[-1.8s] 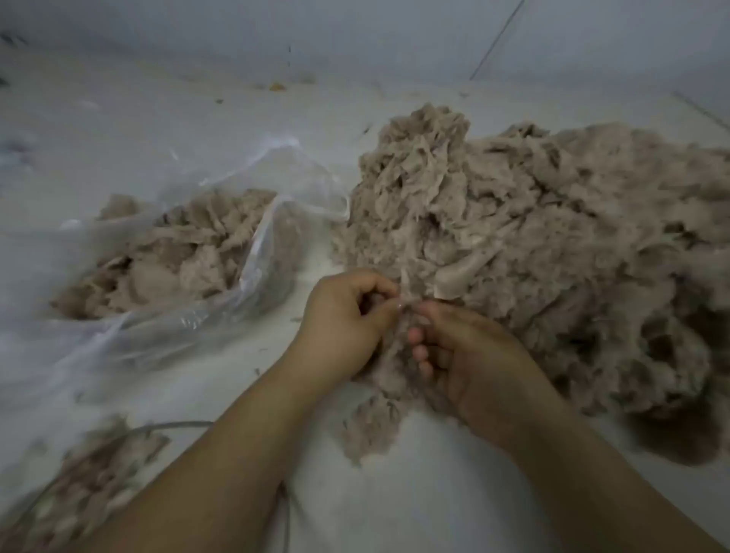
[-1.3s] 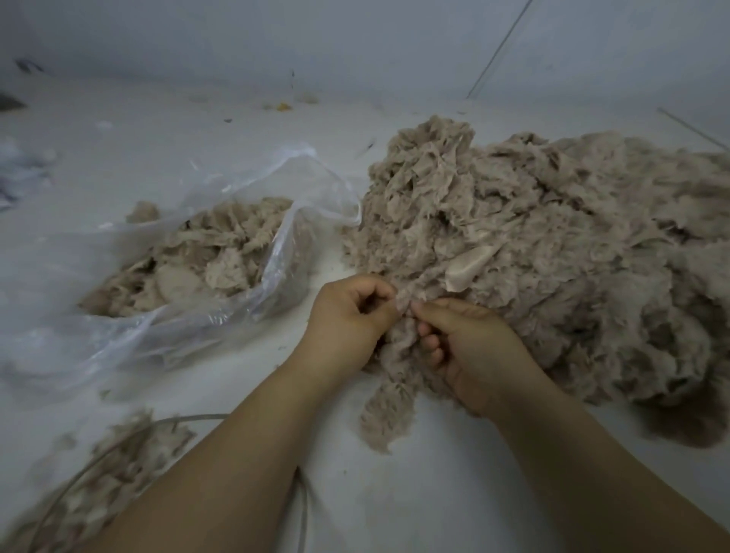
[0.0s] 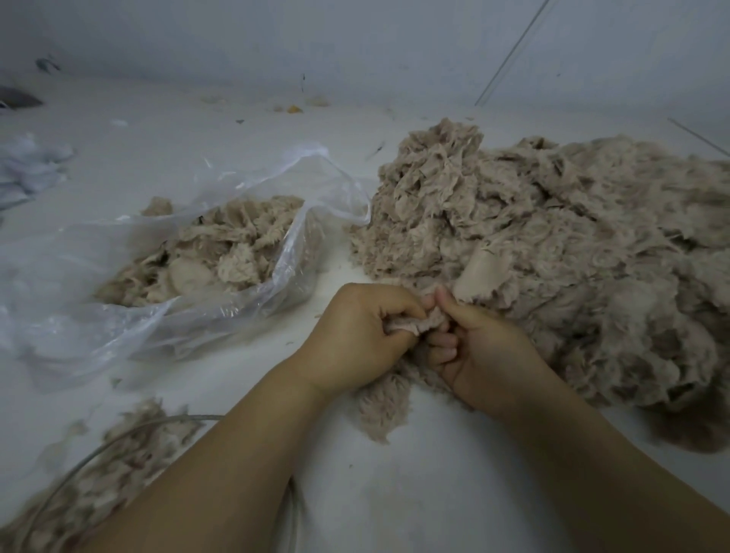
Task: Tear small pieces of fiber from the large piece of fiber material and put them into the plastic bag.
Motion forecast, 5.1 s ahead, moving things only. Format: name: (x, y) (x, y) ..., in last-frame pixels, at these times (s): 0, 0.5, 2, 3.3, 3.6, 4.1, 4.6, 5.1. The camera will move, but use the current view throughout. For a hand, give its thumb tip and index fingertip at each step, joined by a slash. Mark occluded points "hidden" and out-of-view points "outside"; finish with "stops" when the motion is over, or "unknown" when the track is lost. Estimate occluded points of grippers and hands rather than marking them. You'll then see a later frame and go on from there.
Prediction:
small beige fiber piece: (420, 322) (424, 322) (392, 335) (376, 321) (374, 316) (378, 327) (389, 313) (231, 203)
left hand: (410, 326)/(430, 321) (404, 309)/(430, 304) (384, 303)/(388, 303) (357, 280)/(365, 308) (350, 298)/(360, 312) (372, 364)/(371, 330) (361, 335)/(362, 319) (356, 282)/(340, 271)
right hand: (432, 286)/(418, 303) (426, 280)/(403, 325) (400, 300)/(398, 311) (391, 316)/(408, 333) (396, 315)/(412, 332) (401, 306)/(413, 323) (393, 318)/(395, 327) (397, 306)/(397, 330)

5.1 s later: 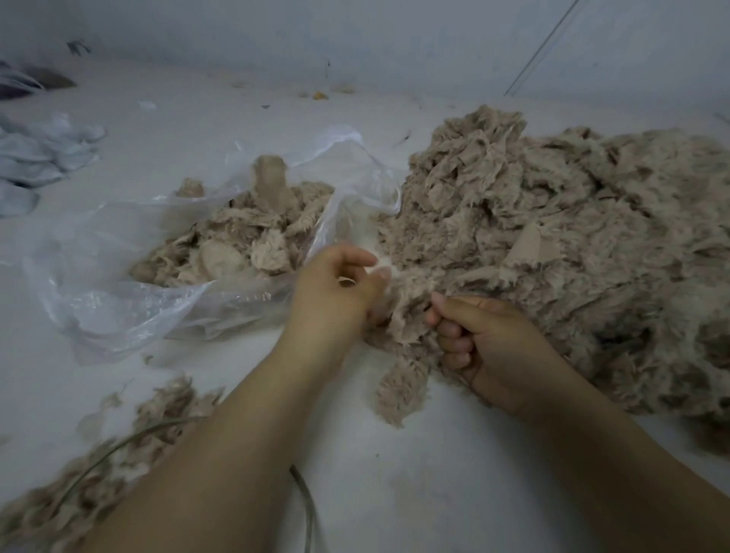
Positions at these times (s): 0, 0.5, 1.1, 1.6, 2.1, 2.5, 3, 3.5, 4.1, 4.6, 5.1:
small beige fiber piece: hidden (424, 323) (417, 304) (404, 292) (414, 319) (413, 293) (423, 343) (414, 333) (414, 331) (422, 328) (419, 321)
left hand: (387, 270)/(371, 258) (403, 314)/(429, 301) (387, 289)/(406, 292) (393, 282)/(392, 273) (424, 336)/(444, 333) (414, 303)/(421, 270) (407, 285)/(409, 290) (404, 296)/(402, 306) (404, 287)/(399, 308) (381, 261)/(372, 303) (423, 341)/(417, 338)
right hand: (428, 296)/(428, 321) (421, 300)/(422, 309) (426, 303)/(453, 314) (418, 310)/(446, 328) (431, 299)/(436, 321) (448, 265)/(419, 321) (426, 309)/(436, 326) (418, 325)/(426, 337) (421, 309)/(440, 343) (433, 306)/(439, 336) (420, 308)/(407, 321)

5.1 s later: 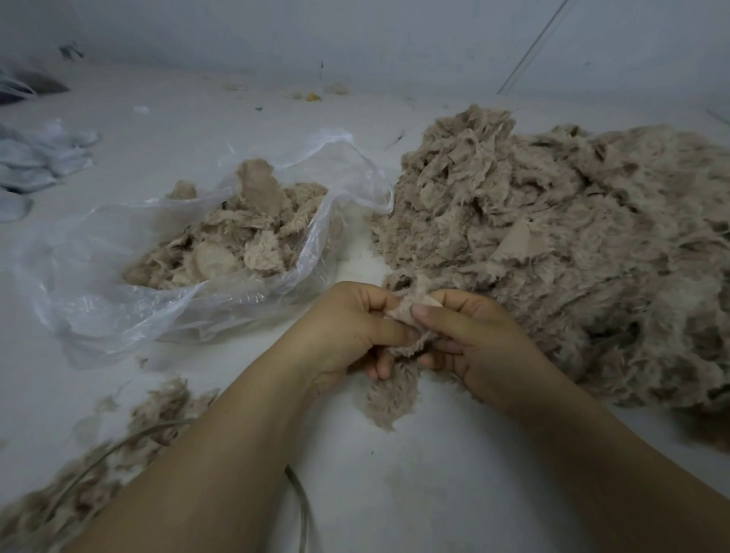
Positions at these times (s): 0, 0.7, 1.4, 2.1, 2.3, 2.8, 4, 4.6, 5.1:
small beige fiber piece: (412, 319) (402, 311) (284, 192) (256, 197) stops
small beige fiber piece: hidden hidden hidden (421, 300) (414, 297) (425, 326) (415, 319) (413, 334) (414, 321)
left hand: (416, 339)/(410, 336) (378, 343)/(387, 317) (323, 221)/(335, 218) (407, 294)/(413, 304) (404, 288)/(406, 298) (392, 301)/(418, 296) (391, 301)/(390, 320) (373, 272)/(372, 296) (408, 308)/(388, 326)
right hand: (412, 306)/(400, 319) (420, 299)/(427, 318) (426, 295)/(417, 316) (435, 281)/(436, 302) (428, 287)/(436, 302) (422, 298)/(409, 309) (419, 304)/(417, 329) (410, 317)/(411, 341) (427, 305)/(409, 320)

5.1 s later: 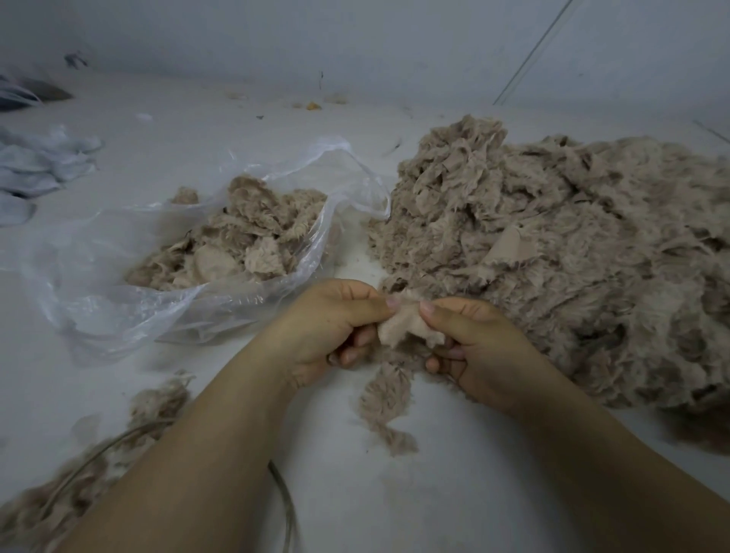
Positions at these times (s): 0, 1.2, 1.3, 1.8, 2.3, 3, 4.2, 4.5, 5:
small beige fiber piece: (408, 323) (286, 234) stops
small beige fiber piece: hidden (390, 296) (388, 296) (421, 314) (408, 334) (359, 244) (231, 264) stops
small beige fiber piece: hidden hidden hidden hidden hidden hidden (402, 321) (405, 319) (414, 294)
ragged brown fiber scrap: hidden hidden hidden hidden hidden hidden (388, 369) (400, 361) (373, 334)
left hand: (402, 310)/(383, 328) (361, 273)/(367, 288) (372, 285)/(372, 291) (410, 298)/(398, 284) (412, 293)/(415, 308) (355, 251)/(363, 266) (399, 284)/(413, 300) (402, 276)/(393, 305) (367, 313)/(361, 313)
right hand: (420, 307)/(403, 322) (426, 290)/(412, 294) (425, 290)/(416, 299) (413, 302)/(409, 311) (408, 319)/(417, 347) (410, 318)/(414, 334) (407, 321)/(394, 327) (417, 305)/(406, 317) (428, 289)/(441, 305)

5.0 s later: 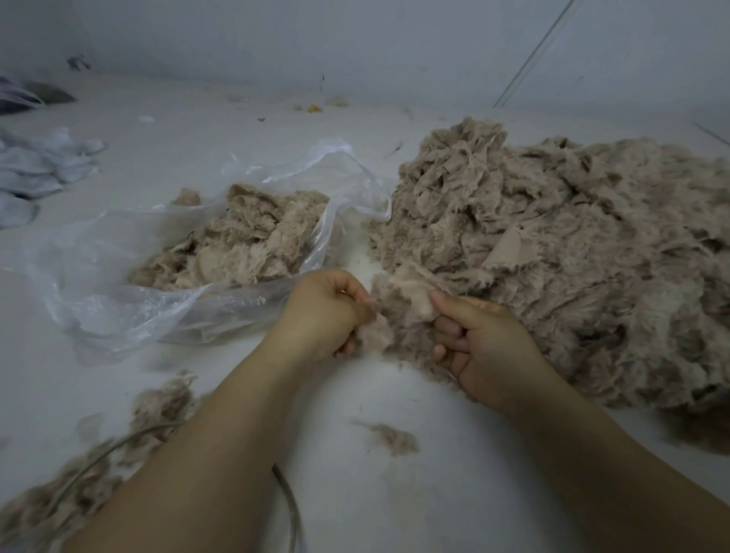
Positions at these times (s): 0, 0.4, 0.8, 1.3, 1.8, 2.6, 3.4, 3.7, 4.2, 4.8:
small beige fiber piece: (415, 294) (416, 293) (409, 294) (405, 319) (410, 329) (241, 228) stops
small beige fiber piece: hidden hidden hidden hidden hidden (416, 319) (412, 323) (415, 315) (224, 200) (224, 200)
wispy brown fiber scrap: (396, 439) (396, 439) (405, 439) (390, 453) stops
ragged brown fiber scrap: (374, 334) (373, 376) (372, 428) (370, 512) stops
left hand: (369, 313)/(362, 314) (434, 309)/(397, 333) (416, 436)/(425, 420) (403, 291)/(398, 313) (413, 330)/(388, 345) (417, 304)/(417, 296) (409, 283)/(415, 313) (421, 298)/(411, 339) (402, 310)/(388, 278) (389, 281)/(393, 284)
right hand: (428, 290)/(442, 306) (430, 289)/(437, 317) (427, 293)/(448, 318) (416, 314)/(424, 333) (428, 303)/(429, 320) (419, 299)/(410, 310) (413, 312)/(409, 324) (424, 303)/(414, 315) (424, 295)/(424, 315) (424, 294)/(435, 311)

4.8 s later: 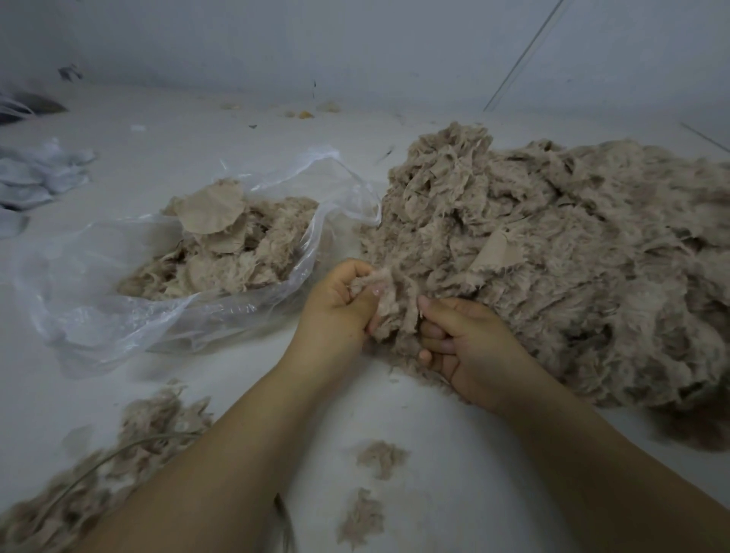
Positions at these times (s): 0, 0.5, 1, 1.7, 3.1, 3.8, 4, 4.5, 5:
small beige fiber piece: (390, 301) (401, 310) (396, 312) (405, 337) (410, 329) (404, 308) (402, 309) (414, 327) (312, 213)
left hand: (378, 286)/(381, 289) (402, 281)/(381, 310) (399, 331)/(401, 339) (407, 335)/(413, 331) (413, 335)/(403, 343) (385, 289)/(385, 312) (416, 337)/(411, 343) (412, 351)/(397, 338) (329, 246)/(333, 236)
right hand: (414, 298)/(424, 315) (409, 305)/(411, 316) (416, 294)/(425, 317) (420, 292)/(398, 315) (405, 308)/(405, 324) (419, 311)/(439, 324) (420, 308)/(441, 329) (418, 313)/(414, 328) (411, 304)/(409, 329)

